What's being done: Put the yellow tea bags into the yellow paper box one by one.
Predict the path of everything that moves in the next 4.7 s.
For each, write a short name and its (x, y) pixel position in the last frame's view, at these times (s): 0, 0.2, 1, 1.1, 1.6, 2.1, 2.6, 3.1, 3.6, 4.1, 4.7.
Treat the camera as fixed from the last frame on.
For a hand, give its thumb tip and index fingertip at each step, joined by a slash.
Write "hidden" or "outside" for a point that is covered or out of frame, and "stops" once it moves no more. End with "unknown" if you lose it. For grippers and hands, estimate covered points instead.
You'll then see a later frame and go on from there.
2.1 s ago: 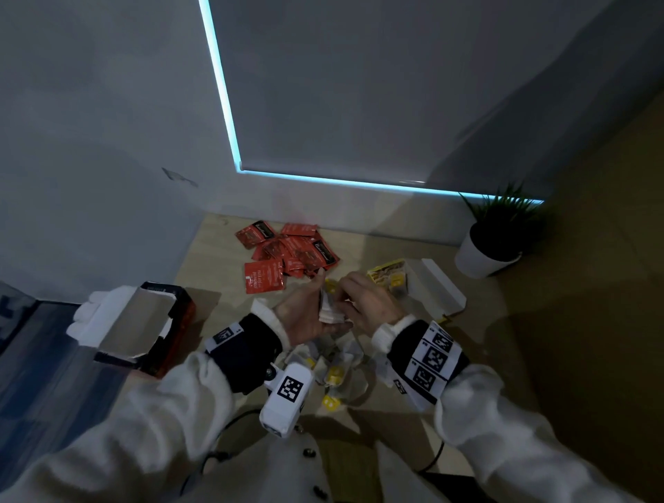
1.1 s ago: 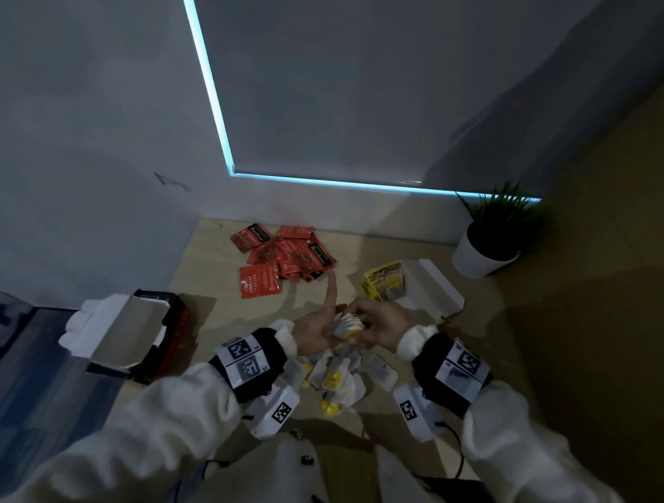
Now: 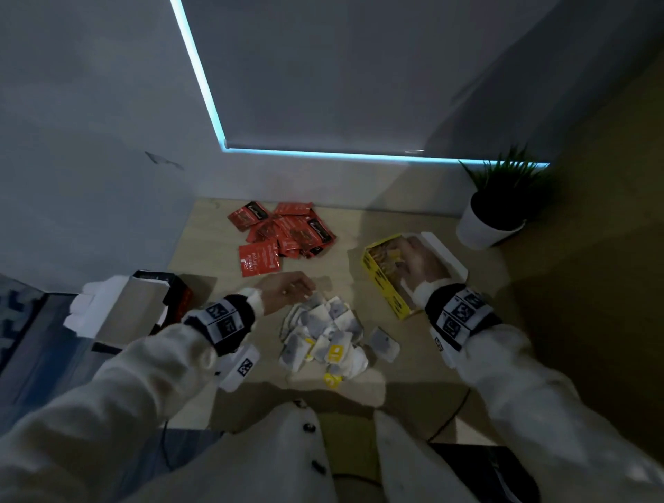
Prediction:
stack of yellow-tagged tea bags: hidden hidden (298, 313) (296, 304) (306, 296) (313, 295) (327, 294) (304, 284) (308, 291) (284, 264) (313, 275)
yellow-tagged tea bag: hidden hidden (358, 308) (360, 299) (350, 283) (340, 282) hidden hidden hidden hidden hidden
yellow-tagged tea bag: hidden hidden hidden hidden hidden hidden hidden (356, 333) (350, 299) (352, 320) (355, 293)
left hand: (300, 279)/(306, 298) (295, 313)/(306, 310) (294, 307)/(289, 304) (290, 303)/(286, 294) (307, 300)/(315, 295) (311, 301)/(322, 282) (324, 297)/(337, 284) (305, 286)/(306, 276) (311, 292)/(312, 280) (289, 257)/(291, 248) (318, 268)/(324, 265)
right hand: (404, 262)/(395, 245) (358, 343)/(341, 319) (354, 305)/(368, 305) (359, 295)/(363, 296) (346, 296)/(342, 276) (341, 292)/(342, 284) (334, 294)/(347, 295) (345, 322)/(346, 306) (350, 291)/(348, 278) (356, 323)/(355, 319) (331, 304)/(325, 289)

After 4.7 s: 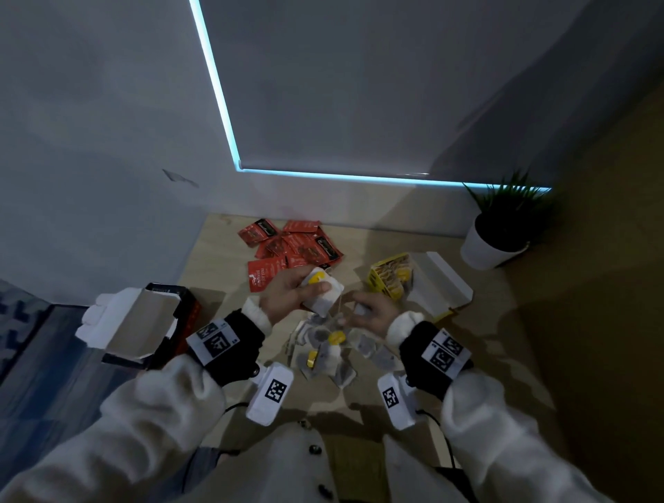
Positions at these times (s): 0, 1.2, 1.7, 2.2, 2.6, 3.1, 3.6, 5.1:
stack of yellow-tagged tea bags: (322, 290) (329, 294) (326, 299) (308, 261) (324, 290) (332, 302) (313, 296) (333, 289)
yellow-tagged tea bag: (362, 310) (366, 307) (364, 317) (352, 333) (367, 302) (362, 302) (361, 305) hidden
left hand: (327, 284)/(333, 281) (340, 300)/(343, 292) (330, 301)/(338, 289) (310, 265)/(319, 259) (335, 292)/(335, 289) (351, 284)/(336, 300) (316, 291)/(322, 288) (328, 270)/(339, 279)
right hand: (339, 320)/(333, 305) (346, 291)/(348, 295) (348, 299)/(353, 298) (329, 315)/(329, 320) (339, 283)/(336, 287) (340, 288)/(340, 276) (359, 308)/(353, 284) (334, 296)/(333, 289)

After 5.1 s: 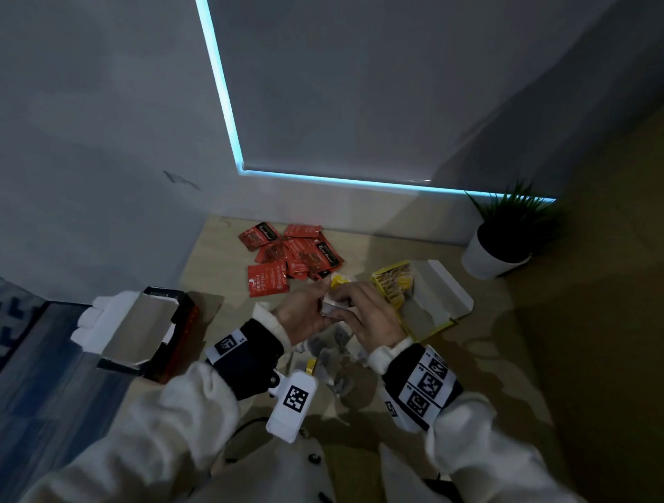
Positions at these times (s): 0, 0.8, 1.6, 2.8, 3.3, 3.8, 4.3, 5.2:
stack of yellow-tagged tea bags: (334, 298) (305, 299) (327, 322) (333, 310) (331, 312) (354, 311) (430, 284) hidden
yellow-tagged tea bag: hidden (352, 334) (341, 322) hidden hidden hidden hidden hidden
left hand: (329, 277)/(340, 288) (322, 304)/(327, 295) (317, 283)/(354, 314) (342, 314)/(354, 305) (332, 281)/(351, 300) (358, 330)/(346, 287) (396, 292)/(380, 259) (380, 279)/(383, 258)
right hand: (335, 304)/(334, 297) (346, 323)/(339, 317) (331, 320)/(335, 302) (346, 303)/(345, 291) (337, 314)/(337, 315) (354, 318)/(350, 289) (431, 288)/(424, 276) (408, 296)/(396, 273)

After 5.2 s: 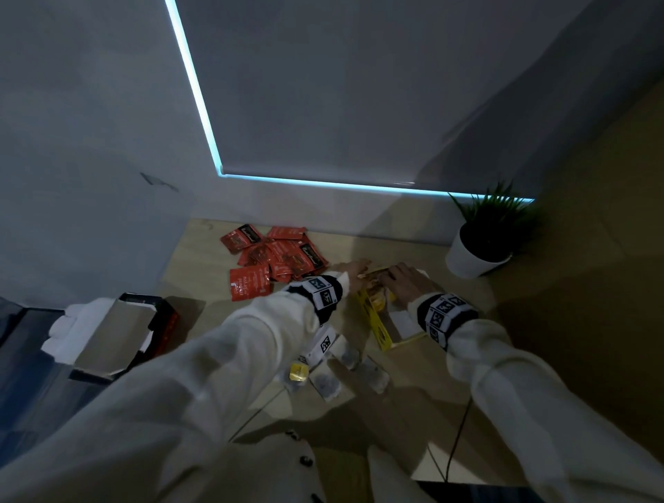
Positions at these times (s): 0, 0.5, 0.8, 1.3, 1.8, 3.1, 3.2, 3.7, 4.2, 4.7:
stack of yellow-tagged tea bags: hidden hidden hidden (302, 331) (293, 324) (298, 314) (298, 319) (313, 331) (316, 324) (315, 319)
yellow-tagged tea bag: hidden (343, 353) (343, 353) (343, 353) (337, 344) (326, 322) (332, 318) (314, 313) (326, 292) hidden
left hand: (365, 282)/(368, 260) (276, 316)/(290, 315) (303, 346)/(312, 317) (304, 314)/(311, 314) (295, 315)/(299, 304) (302, 317)/(314, 305) (306, 323)/(316, 316) (308, 307)/(323, 308) (306, 277)/(343, 294) (306, 274)/(341, 307)
right hand: (392, 298)/(380, 276) (381, 332)/(372, 331) (362, 382)/(339, 336) (360, 341)/(353, 341) (344, 346)/(340, 327) (333, 320)/(328, 311) (338, 311)/(337, 304) (329, 334)/(319, 318) (339, 294)/(329, 292) (321, 319)/(326, 312)

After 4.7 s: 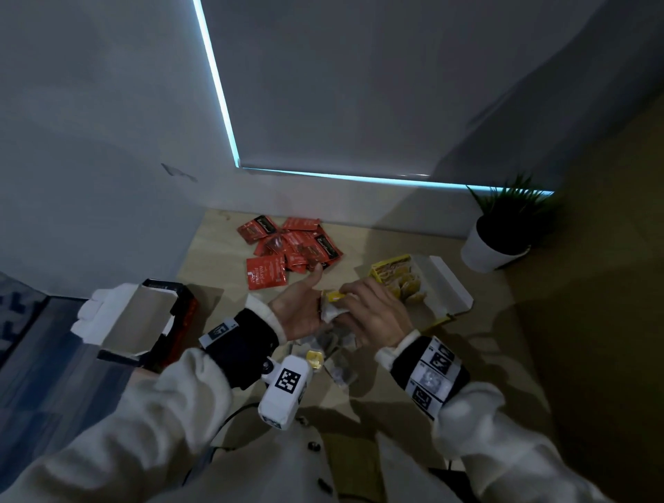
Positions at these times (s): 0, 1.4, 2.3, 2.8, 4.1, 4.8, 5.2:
stack of yellow-tagged tea bags: (332, 307) (307, 314) (335, 320) (368, 315) hidden hidden hidden
left hand: (323, 262)/(357, 296) (300, 274)/(326, 306) (348, 301)/(353, 310) (362, 321)/(355, 261) (344, 281)/(355, 265) (313, 358)/(298, 328) (301, 340)/(298, 332)
right hand: (338, 306)/(342, 300) (335, 364)/(338, 355) (346, 328)/(347, 322) (364, 325)/(359, 305) (408, 300)/(399, 288) (321, 340)/(320, 319) (335, 326)/(339, 324)

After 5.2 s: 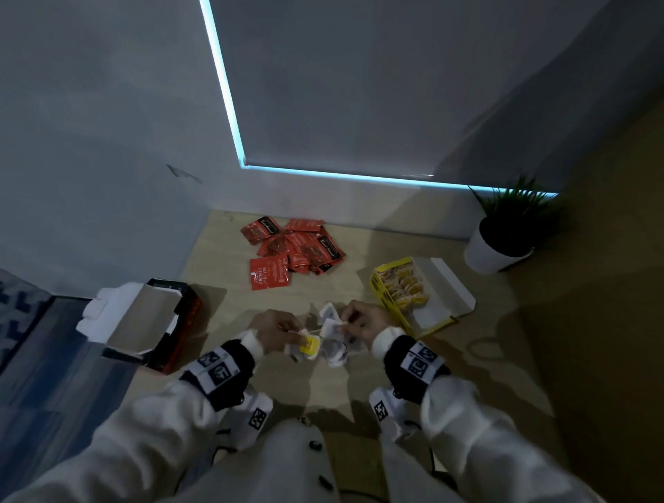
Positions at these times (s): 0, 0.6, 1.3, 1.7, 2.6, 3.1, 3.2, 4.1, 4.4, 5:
stack of yellow-tagged tea bags: (306, 344) (305, 330) (321, 292) (312, 284) (319, 323) (312, 314) (313, 312) (324, 305) (316, 302) (323, 307)
yellow-tagged tea bag: (334, 327) (346, 303) (361, 283) (349, 278) (332, 294) (348, 269) (341, 274) (339, 290) hidden hidden
left hand: (303, 339)/(301, 332) (311, 330)/(315, 324) (312, 302)/(318, 287) (315, 293)/(315, 279) (317, 279)/(348, 315) (316, 272)/(336, 312) (317, 271)/(338, 306) (317, 273)/(348, 290) (327, 275)/(342, 285) (342, 295)/(349, 294)
right hand: (338, 326)/(342, 324) (335, 316)/(340, 297) (343, 288)/(355, 278) (328, 291)/(345, 274) (331, 313)/(324, 283) (341, 269)/(353, 267) (334, 277)/(341, 273) (345, 286)/(333, 263) (330, 283)/(328, 254) (336, 295)/(340, 288)

